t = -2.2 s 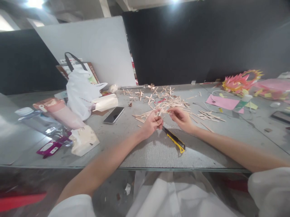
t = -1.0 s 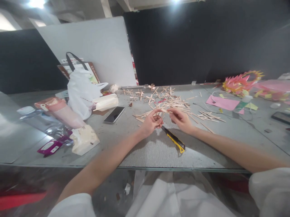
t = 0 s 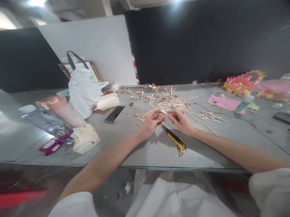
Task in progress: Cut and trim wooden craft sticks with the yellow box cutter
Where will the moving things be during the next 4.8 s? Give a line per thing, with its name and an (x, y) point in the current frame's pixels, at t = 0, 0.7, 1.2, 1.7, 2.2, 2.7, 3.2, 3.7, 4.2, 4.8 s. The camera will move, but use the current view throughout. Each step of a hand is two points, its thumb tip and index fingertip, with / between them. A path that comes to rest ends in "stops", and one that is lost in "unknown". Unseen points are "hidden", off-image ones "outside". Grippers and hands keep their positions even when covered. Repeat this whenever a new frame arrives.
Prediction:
wooden craft stick cross: (163, 113) (164, 113) (164, 115) (164, 114) (165, 113) (167, 116) (167, 117) (167, 118) stops
left hand: (153, 117)/(150, 114) (153, 117)/(149, 112) (153, 117)/(147, 114) (153, 118)/(150, 111) (154, 117)/(149, 114) (154, 119)/(152, 113) (156, 123)/(155, 110) (156, 126)/(156, 115) (155, 124)/(153, 114) (152, 118)/(152, 116)
right hand: (156, 117)/(153, 115) (156, 118)/(154, 117) (157, 119)/(155, 117) (158, 120)/(154, 117) (158, 117)/(157, 115) (158, 117)/(157, 119) stops

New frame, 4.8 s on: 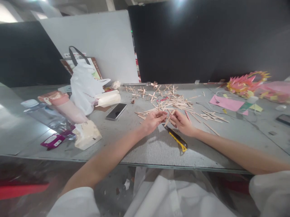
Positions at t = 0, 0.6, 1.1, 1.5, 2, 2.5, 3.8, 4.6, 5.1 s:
wooden craft stick cross: (169, 118) (169, 118) (170, 116) (171, 113) (167, 115) (168, 115) (167, 118) (166, 118) (164, 118)
left hand: (154, 117)/(154, 114) (155, 118)/(156, 116) (156, 117)/(157, 112) (157, 117)/(155, 111) (155, 117)/(150, 115) (155, 118)/(152, 116) (160, 129)/(154, 117) (150, 119)/(152, 116) (149, 117)/(151, 117)
right hand: (158, 116)/(159, 120) (158, 117)/(159, 120) (158, 115)/(160, 118) (162, 114)/(159, 118) (159, 114)/(159, 117) (159, 114)/(159, 118) (158, 118)/(158, 121) (157, 118)/(156, 122) (155, 119)/(151, 114)

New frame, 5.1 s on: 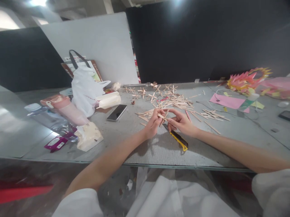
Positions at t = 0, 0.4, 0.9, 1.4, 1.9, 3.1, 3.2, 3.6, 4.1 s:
left hand: (149, 118)/(151, 117) (150, 118)/(151, 117) (152, 114)/(153, 112) (153, 113)/(149, 109) (153, 114)/(147, 109) (153, 115)/(146, 111) stops

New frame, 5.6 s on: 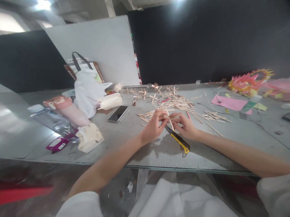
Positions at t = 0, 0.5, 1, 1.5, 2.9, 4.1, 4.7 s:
left hand: (154, 121)/(154, 115) (155, 124)/(157, 121) (155, 124)/(156, 122) (155, 124)/(156, 122) (155, 125)/(157, 123) (152, 114)/(153, 115) (164, 134)/(157, 118)

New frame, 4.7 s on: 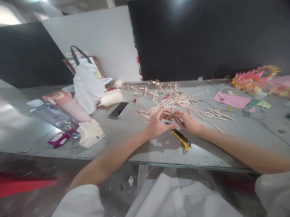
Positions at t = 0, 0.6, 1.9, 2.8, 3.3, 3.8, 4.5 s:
left hand: (165, 131)/(158, 114) (164, 128)/(154, 110) (158, 117)/(158, 116) (157, 114)/(157, 118) stops
right hand: (162, 120)/(159, 119) (160, 114)/(160, 115) (163, 114)/(166, 115) (162, 118)/(164, 118) (159, 120)/(161, 119) stops

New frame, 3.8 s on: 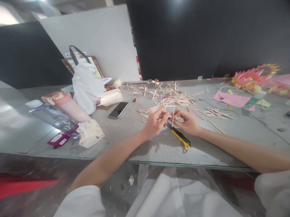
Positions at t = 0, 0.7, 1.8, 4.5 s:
wooden craft stick cross: (173, 117) (172, 116) (165, 111) (152, 102)
left hand: (156, 114)/(155, 118) (155, 113)/(154, 117) (150, 108)/(148, 112) (136, 105)/(138, 106)
right hand: (158, 120)/(162, 122) (158, 119)/(161, 120) (160, 113)/(160, 116) (245, 163)/(221, 150)

